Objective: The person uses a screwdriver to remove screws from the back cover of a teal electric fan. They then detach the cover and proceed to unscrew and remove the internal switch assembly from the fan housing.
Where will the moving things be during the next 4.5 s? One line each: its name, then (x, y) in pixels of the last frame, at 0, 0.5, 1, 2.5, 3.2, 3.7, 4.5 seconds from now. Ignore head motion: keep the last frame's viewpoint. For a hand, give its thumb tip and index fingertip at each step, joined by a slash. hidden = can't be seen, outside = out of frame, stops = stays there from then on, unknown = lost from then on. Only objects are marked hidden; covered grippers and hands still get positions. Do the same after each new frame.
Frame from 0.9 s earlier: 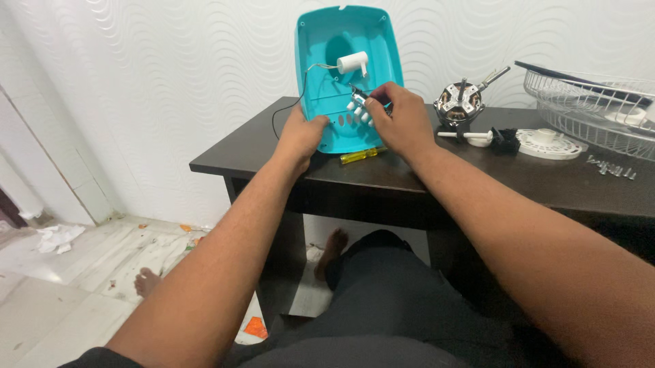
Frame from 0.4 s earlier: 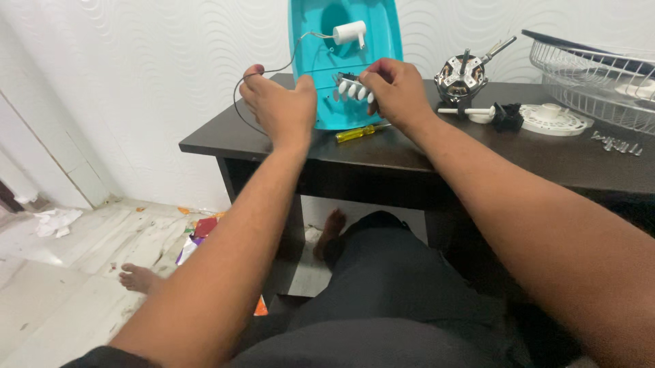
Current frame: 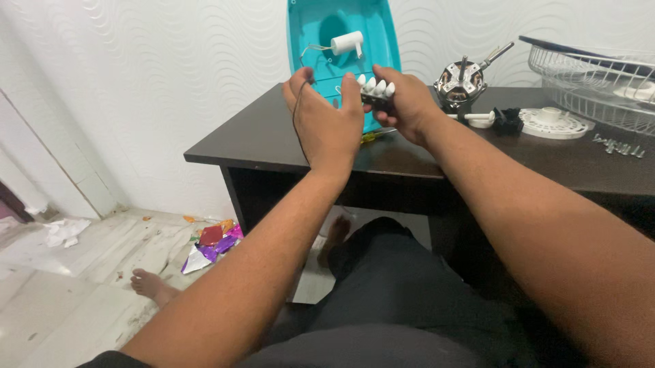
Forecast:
switch assembly with white buttons: (374, 92) (372, 93) (360, 93) (341, 95) stops
thin black wire: (295, 112) (286, 132) stops
left hand: (350, 80)/(308, 74) (353, 72)/(346, 89) (341, 74)/(349, 96) (353, 92)/(344, 90) (347, 100)/(332, 86) (349, 102)/(332, 89) (350, 103)/(334, 91)
right hand: (379, 65)/(372, 86) (378, 60)/(364, 92) (366, 68)/(356, 90) (352, 99)/(350, 97) (356, 111)/(350, 99) stops

